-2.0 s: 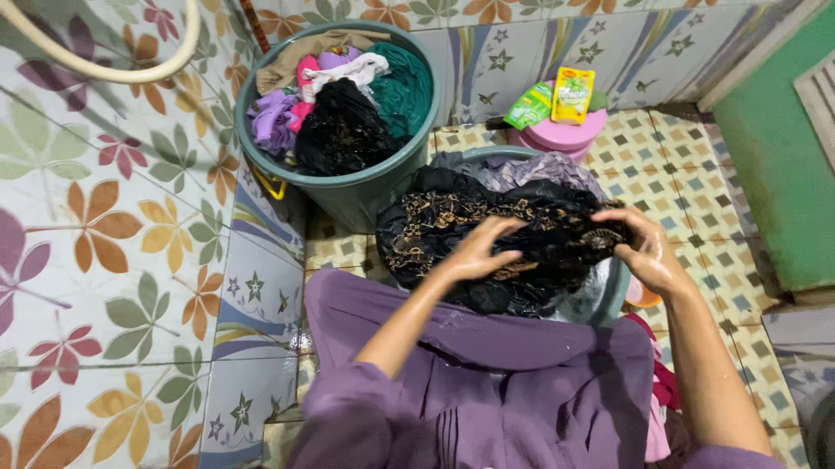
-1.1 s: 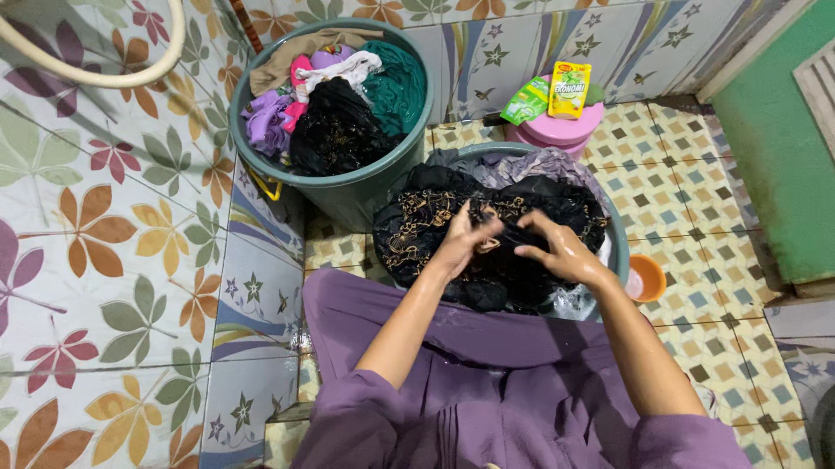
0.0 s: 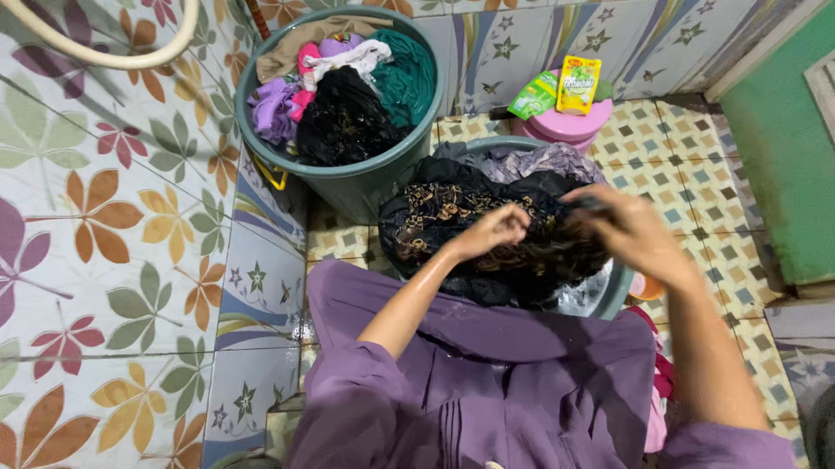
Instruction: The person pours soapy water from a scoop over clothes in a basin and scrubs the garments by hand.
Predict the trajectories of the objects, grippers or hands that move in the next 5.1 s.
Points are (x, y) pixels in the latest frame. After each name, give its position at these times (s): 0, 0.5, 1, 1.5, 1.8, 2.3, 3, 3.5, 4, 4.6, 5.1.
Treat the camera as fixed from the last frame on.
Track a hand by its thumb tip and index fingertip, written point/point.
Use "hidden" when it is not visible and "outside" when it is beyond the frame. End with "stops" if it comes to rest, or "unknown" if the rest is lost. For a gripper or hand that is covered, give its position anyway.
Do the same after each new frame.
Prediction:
black cloth with gold pattern: (522, 232) (587, 250) (564, 234) (591, 210) (588, 111) (527, 233) (560, 215) (549, 227) (558, 232) (546, 238) (545, 261)
orange plastic scoop: (646, 285) (646, 285) (646, 285) (646, 285) (646, 285) (646, 285) (633, 258) (628, 247) (676, 252) (638, 252) (576, 271)
left hand: (521, 232)/(526, 226) (473, 231)/(467, 213) (427, 195)/(413, 181) (383, 130)/(392, 113) outside (378, 167)/(383, 160) (553, 214)/(546, 170) (540, 220)/(546, 199) (554, 223)/(559, 205) (539, 233)/(548, 204) (547, 278)/(555, 241)
right hand: (588, 221)/(568, 200) (720, 283)/(749, 255) (747, 274)/(757, 248) (803, 213)/(779, 195) (832, 162)/(818, 146) (665, 257)/(656, 253) (606, 151)/(595, 158) (629, 254)/(626, 266) (665, 255)/(647, 252) (674, 275)/(668, 287) (599, 278)/(609, 274)

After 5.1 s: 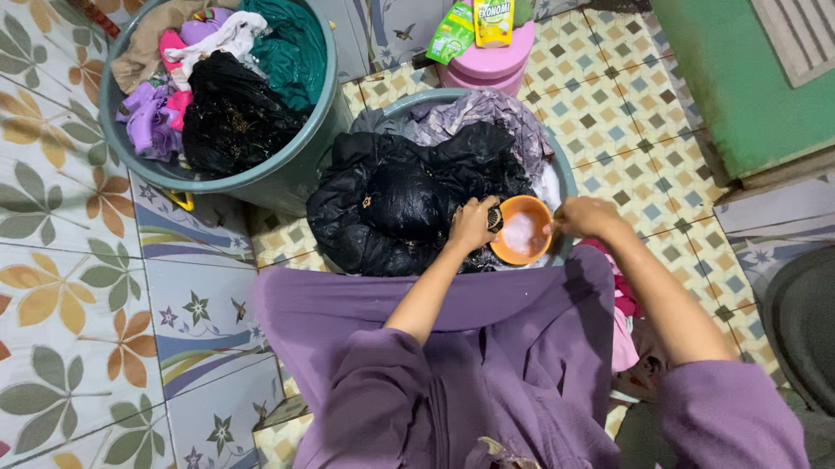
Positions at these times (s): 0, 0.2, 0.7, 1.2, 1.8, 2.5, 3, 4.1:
black cloth with gold pattern: (491, 224) (495, 226) (493, 226) (490, 233) (428, 158) (446, 170) (470, 189) (481, 164)
orange plastic scoop: (522, 229) (517, 234) (510, 236) (508, 238) (561, 112) (515, 70) (623, 117) (596, 190)
left hand: (496, 241)/(497, 201) (493, 234)/(499, 202) (487, 228)/(494, 206) (487, 233)/(491, 213) (448, 143)/(432, 78) (457, 124)/(454, 108) (472, 156)/(466, 142) (485, 134)/(487, 124)
right hand: (545, 233)/(556, 225) (537, 237)/(550, 233) (523, 241)/(539, 236) (523, 249)/(541, 247) (593, 169)/(602, 168) (540, 120)/(567, 124) (620, 165)/(613, 170) (467, 189)/(487, 108)

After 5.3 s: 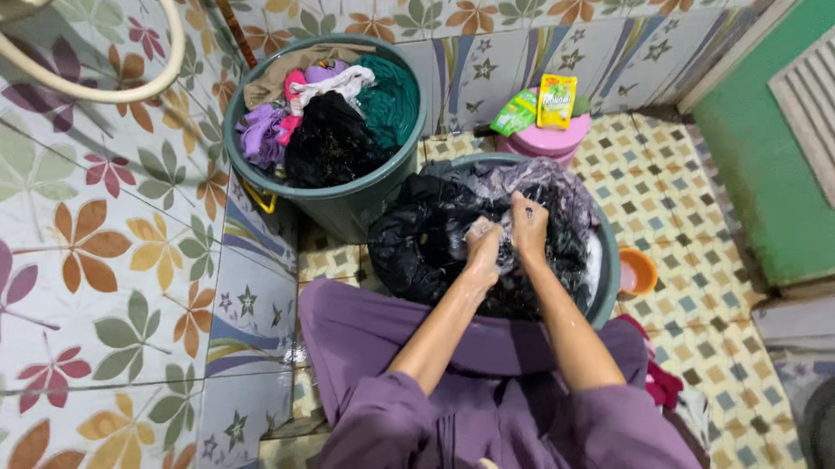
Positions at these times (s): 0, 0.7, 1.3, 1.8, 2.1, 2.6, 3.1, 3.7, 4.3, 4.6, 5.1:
black cloth with gold pattern: (506, 248) (491, 260) (501, 240) (479, 261) (477, 269) (476, 271) (477, 263) (489, 251) (507, 267) (496, 246) (507, 235)
left hand: (489, 222)/(477, 228) (470, 216)/(495, 216) (476, 227)/(451, 202) (463, 243)/(460, 212) (462, 242)/(462, 215) (456, 233)/(459, 212) (457, 225)/(462, 209) (477, 199)/(481, 201) (551, 261)/(499, 206) (491, 220)/(503, 218) (545, 214)/(533, 164)
right hand: (513, 197)/(523, 199) (472, 278)/(476, 246) (510, 226)/(523, 217) (480, 234)/(491, 223) (484, 231)/(487, 233) (483, 230)/(486, 229) (486, 228)/(487, 222) (452, 247)/(465, 239) (518, 222)/(512, 193) (475, 258)/(479, 226) (546, 195)/(528, 185)

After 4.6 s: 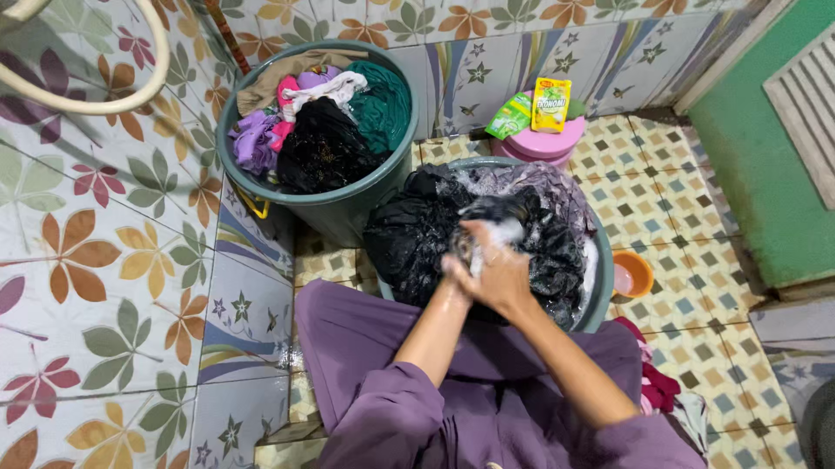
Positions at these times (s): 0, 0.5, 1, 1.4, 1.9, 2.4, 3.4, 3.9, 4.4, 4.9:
black cloth with gold pattern: (489, 248) (500, 236) (485, 240) (485, 230) (472, 230) (502, 217) (490, 246) (509, 257) (489, 252) (468, 270)
left hand: (485, 221)/(498, 219) (538, 215)/(526, 165) (465, 204)/(484, 198) (512, 203)/(480, 166) (449, 206)/(476, 206) (508, 196)/(501, 176) (483, 226)/(486, 221) (520, 220)/(476, 192) (470, 219)/(484, 215) (476, 232)/(486, 233)
right hand: (466, 260)/(470, 227) (539, 195)/(522, 186) (448, 259)/(464, 227) (527, 192)/(506, 187) (464, 248)/(455, 217) (545, 183)/(550, 163) (473, 225)/(481, 226) (505, 261)/(504, 210) (473, 232)/(497, 228) (453, 270)/(465, 252)

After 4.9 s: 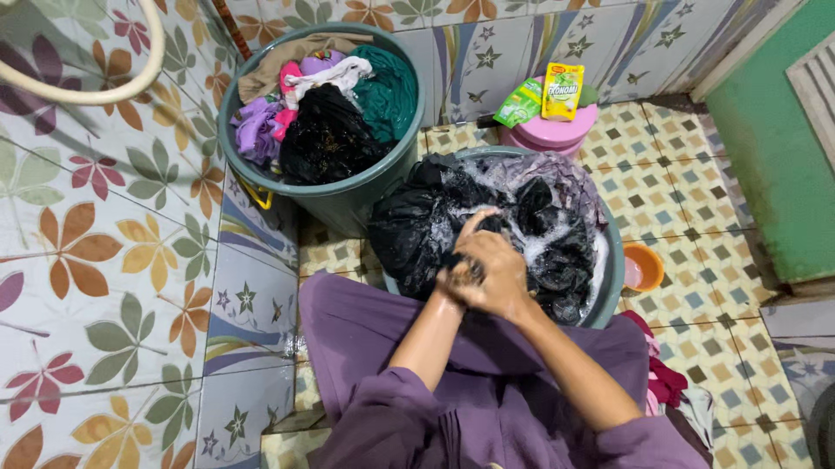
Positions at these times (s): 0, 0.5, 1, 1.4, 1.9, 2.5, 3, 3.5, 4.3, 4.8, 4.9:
black cloth with gold pattern: (476, 261) (518, 258) (501, 256) (535, 243) (492, 238) (529, 242) (511, 245) (528, 223) (538, 250) (503, 257) (507, 261)
left hand: (484, 221)/(495, 223) (535, 221)/(499, 189) (493, 213)/(506, 217) (533, 210)/(519, 192) (496, 181)/(512, 184) (556, 217)/(553, 207) (493, 197)/(501, 192) (511, 163)/(508, 153) (527, 197)/(508, 181) (487, 215)/(513, 215) (483, 213)/(495, 213)
right hand: (461, 261)/(473, 243) (549, 208)/(521, 201) (473, 257)/(492, 229) (573, 208)/(551, 198) (473, 265)/(466, 224) (543, 187)/(536, 151) (499, 219)/(505, 205) (511, 198)/(519, 155) (522, 252)/(539, 188) (476, 285)/(480, 265) (500, 234)/(503, 235)

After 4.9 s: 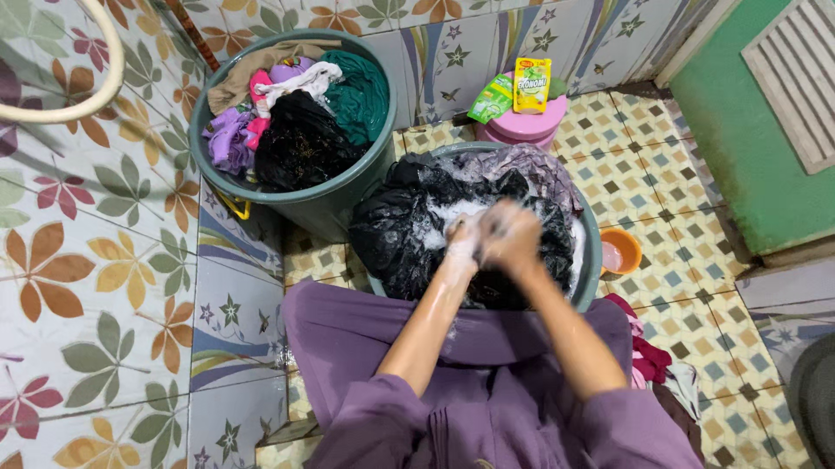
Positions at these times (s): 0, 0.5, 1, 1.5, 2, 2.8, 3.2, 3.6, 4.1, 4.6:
black cloth with gold pattern: (488, 254) (511, 259) (467, 264) (507, 239) (469, 239) (495, 217) (484, 210) (498, 218) (487, 235) (499, 253)
left hand: (461, 209)/(474, 208) (527, 233)/(492, 197) (473, 210)/(492, 207) (495, 213)/(490, 190) (470, 197)/(480, 203) (474, 192)/(467, 186) (470, 197)/(454, 173) (470, 189)/(471, 176) (473, 206)/(495, 202) (480, 199)/(459, 206)
right hand: (477, 228)/(480, 229) (493, 256)/(491, 215) (447, 297)/(454, 254) (525, 201)/(507, 196) (451, 266)/(448, 234) (503, 193)/(513, 158) (499, 199)/(516, 179) (490, 202)/(523, 168) (464, 203)/(485, 207) (489, 196)/(511, 155)

